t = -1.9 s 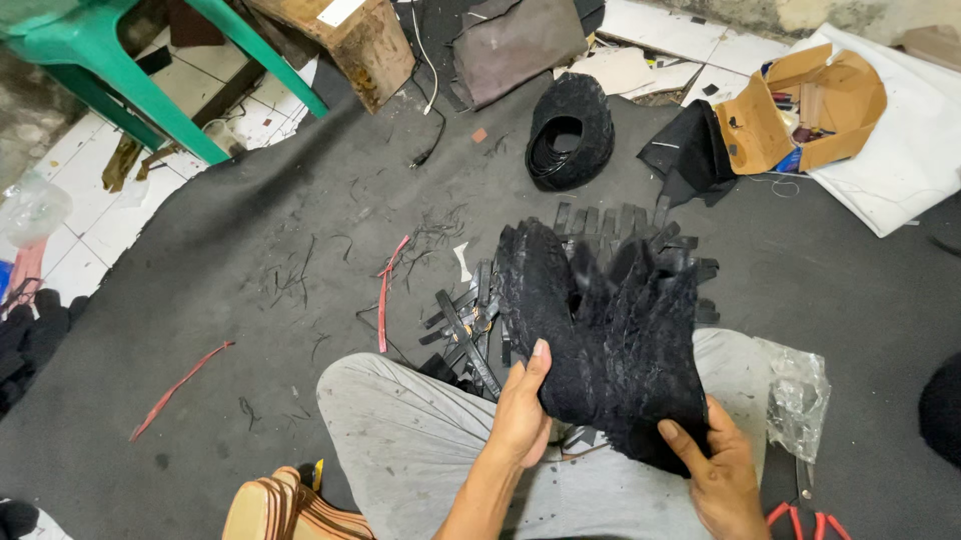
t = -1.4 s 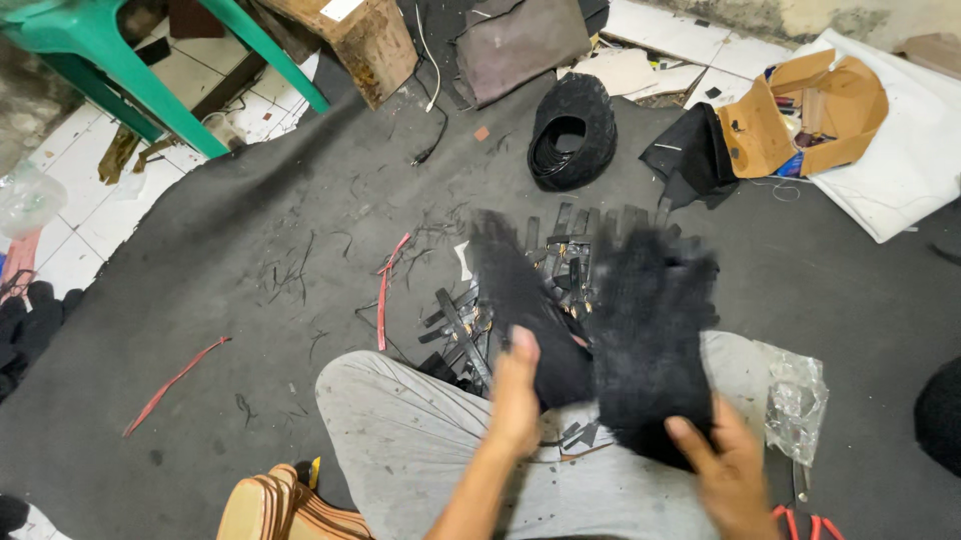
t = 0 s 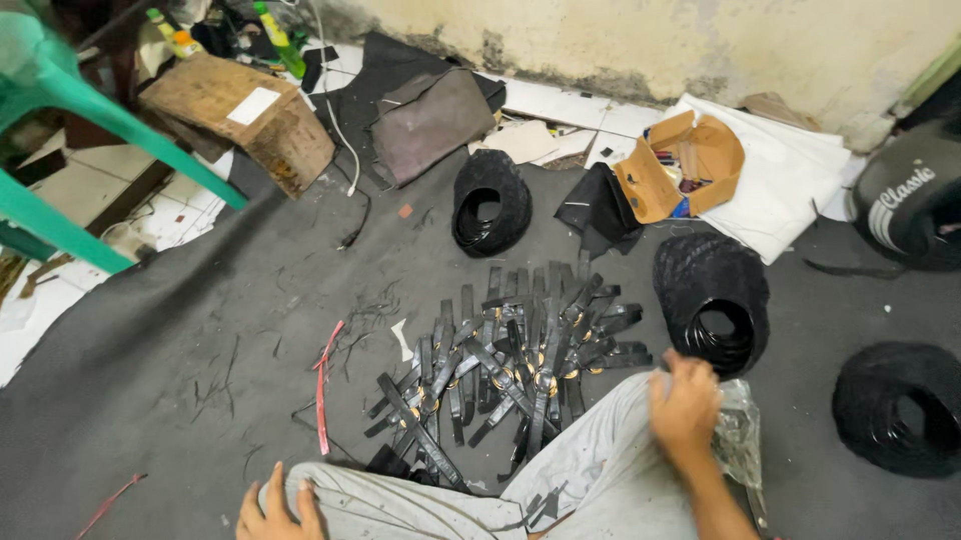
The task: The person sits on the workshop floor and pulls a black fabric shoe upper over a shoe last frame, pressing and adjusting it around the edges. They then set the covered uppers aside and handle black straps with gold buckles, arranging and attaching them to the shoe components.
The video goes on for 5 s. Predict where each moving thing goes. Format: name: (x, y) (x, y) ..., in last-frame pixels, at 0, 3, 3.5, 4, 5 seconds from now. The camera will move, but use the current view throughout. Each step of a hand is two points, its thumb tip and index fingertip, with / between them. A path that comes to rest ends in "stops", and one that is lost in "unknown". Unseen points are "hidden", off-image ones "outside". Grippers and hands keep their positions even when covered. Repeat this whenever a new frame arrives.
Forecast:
stack of black fabric shoe uppers: (712, 297) (712, 297) (712, 297) (712, 297) (459, 366)
right hand: (655, 371)/(674, 345) (692, 381)/(706, 357) (694, 378)/(711, 346) (687, 381)/(706, 343) (579, 451)/(570, 422)

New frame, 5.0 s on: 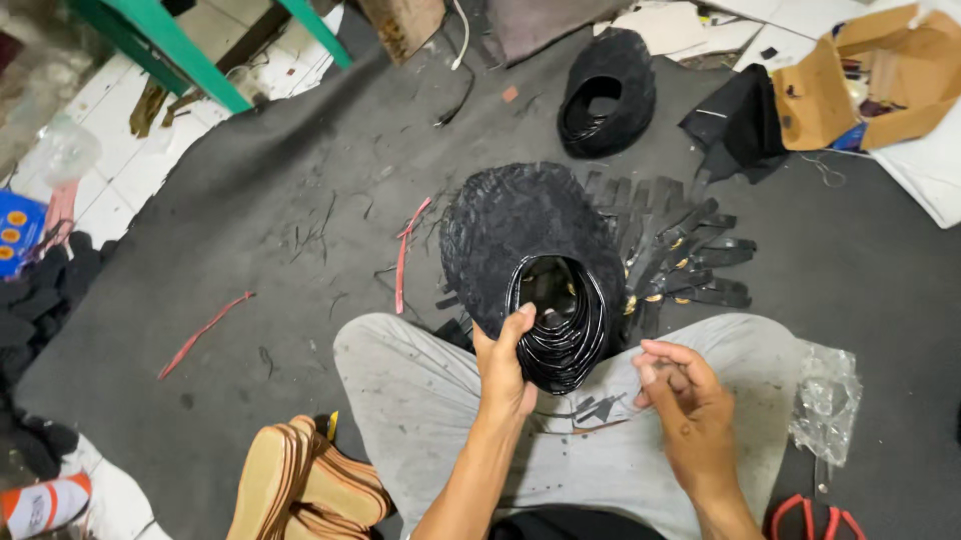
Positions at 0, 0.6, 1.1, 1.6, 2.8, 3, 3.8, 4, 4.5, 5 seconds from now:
left hand: (527, 312)/(504, 281) (517, 307)/(494, 284) (532, 317)/(494, 290) (516, 322)/(489, 294) (533, 333)/(488, 299) (532, 334)/(489, 299) (512, 324)/(496, 295) (514, 325)/(492, 295) (524, 332)/(482, 296) (533, 337)/(489, 301)
right hand: (645, 374)/(643, 345) (581, 376)/(599, 333) (594, 367)/(611, 323) (573, 385)/(602, 331) (584, 396)/(577, 366) (585, 396)/(577, 366) (596, 400)/(598, 381) (591, 409)/(571, 389) (600, 410)/(576, 384) (604, 407)/(584, 375)

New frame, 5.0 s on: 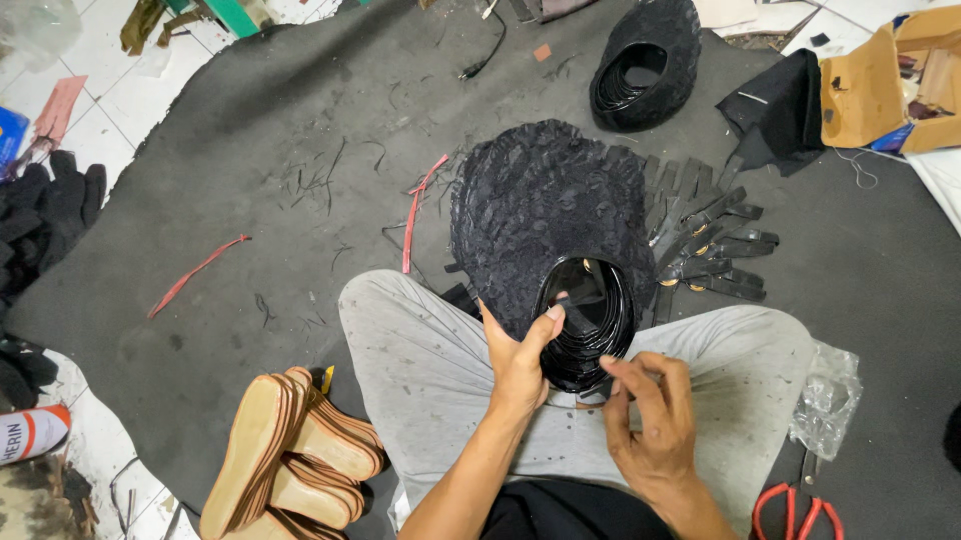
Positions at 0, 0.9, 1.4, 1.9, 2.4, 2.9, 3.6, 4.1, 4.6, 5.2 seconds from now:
stack of black fabric shoe uppers: (553, 247) (590, 289) (932, 195) (913, 241) stops
stack of black fabric shoe uppers: (954, 438) (954, 438) (954, 438) outside (767, 321) (606, 277) (592, 263) (599, 266) (609, 278) outside
left hand: (556, 311)/(511, 270) (595, 339)/(561, 286) (500, 324)/(501, 290) (513, 321)/(517, 299) (653, 358)/(648, 302) (601, 285)/(595, 255) (589, 284)/(580, 249) (598, 296)/(581, 256) (609, 307)/(587, 262) (545, 320)/(553, 289)
right hand: (621, 388)/(607, 355) (582, 385)/(626, 323) (801, 271)/(870, 245) (928, 399)/outside (769, 421)/(808, 406) (705, 398)/(755, 354) (666, 387)/(704, 338) (659, 384)/(708, 346) (631, 418)/(668, 371) outside

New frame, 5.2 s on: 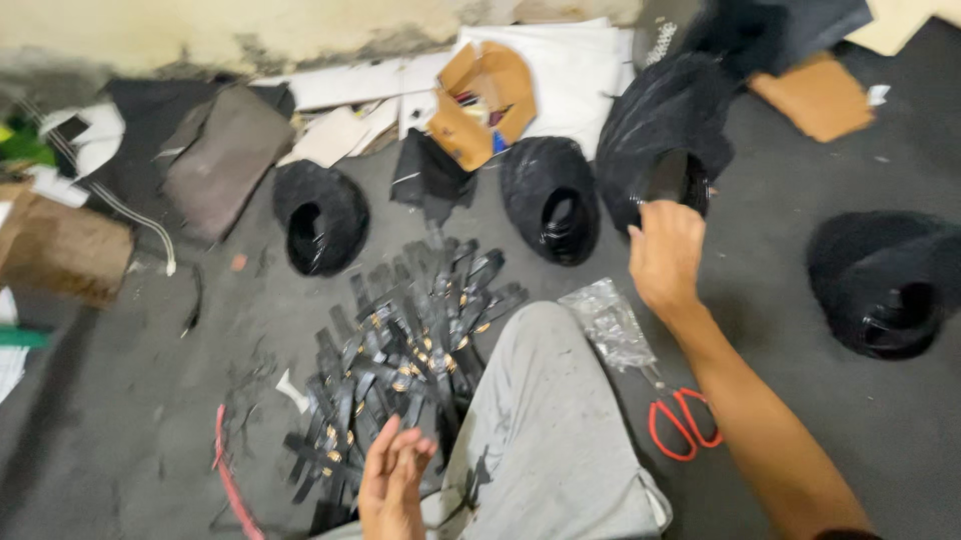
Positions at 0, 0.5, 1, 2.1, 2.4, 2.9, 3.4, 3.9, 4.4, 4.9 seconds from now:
stack of black fabric shoe uppers: (665, 147) (646, 216) stops
stack of black fabric shoe uppers: (883, 282) (898, 276) (826, 238) outside (253, 517) (253, 503) (326, 445) (365, 435) (334, 432) (287, 440)
left hand: (404, 454)/(393, 421) (394, 470)/(388, 437) (463, 444)/(458, 412) (353, 477)/(358, 415) (367, 487)/(392, 414) (323, 497)/(393, 455) (340, 450)/(406, 405) (352, 462)/(398, 415) (347, 453)/(401, 406) (287, 468)/(338, 410)
right hand: (632, 231)/(643, 207) (824, 289)/(914, 272) (818, 290)/(877, 282) (535, 419)/(520, 392) (448, 491)/(414, 467) (472, 475)/(461, 377) (474, 457)/(469, 365) (493, 424)/(472, 424) (467, 429)/(469, 370) (508, 482)/(494, 462)

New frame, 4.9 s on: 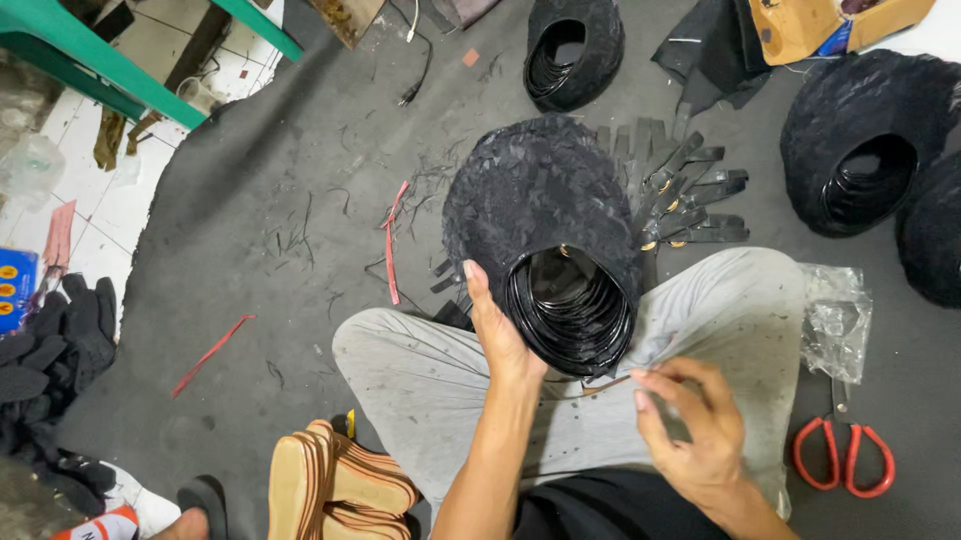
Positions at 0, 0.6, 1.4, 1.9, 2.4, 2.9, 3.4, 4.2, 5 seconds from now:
stack of black fabric shoe uppers: (544, 240) (544, 246) (550, 251) (552, 256) (554, 275) (541, 276) (541, 280) (534, 275) (472, 289)
left hand: (464, 267)/(515, 245) (465, 278)/(501, 250) (467, 280)/(504, 254) (476, 282)/(512, 255) (515, 299)/(568, 274) (535, 297)/(578, 269) (529, 294)/(550, 271) (528, 308)/(536, 273) (412, 312)/(405, 321)
right hand: (641, 396)/(646, 373) (598, 396)/(602, 356) (601, 394)/(610, 338) (587, 411)/(611, 347) (613, 388)/(613, 336) (642, 361)/(661, 347) (666, 349)/(677, 341) (664, 373)/(675, 353) (781, 350)/(791, 345)

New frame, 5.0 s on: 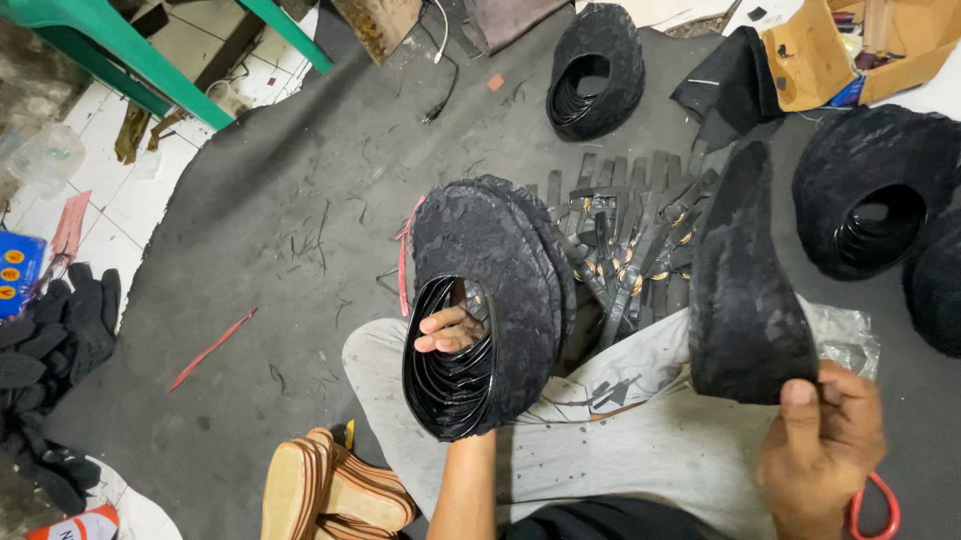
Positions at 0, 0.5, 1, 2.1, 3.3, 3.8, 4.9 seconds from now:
stack of black fabric shoe uppers: (490, 305) (500, 290) (543, 294) (501, 283) (583, 304) (704, 313) outside
single black fabric shoe upper: (746, 293) (691, 302) (627, 321) (721, 288) hidden hidden hidden
left hand: (429, 323)/(421, 331) (457, 311)/(507, 279) (553, 335)/(556, 297) (435, 305)/(492, 289) (547, 321)/(586, 298) (570, 329)/(607, 315) (485, 353)/(493, 332)
right hand: (794, 386)/(804, 381) (741, 376)/(747, 361) (637, 394)/(655, 358) (725, 396)/(745, 376) (631, 407)/(663, 364) (684, 393)/(732, 362) (929, 330)/outside

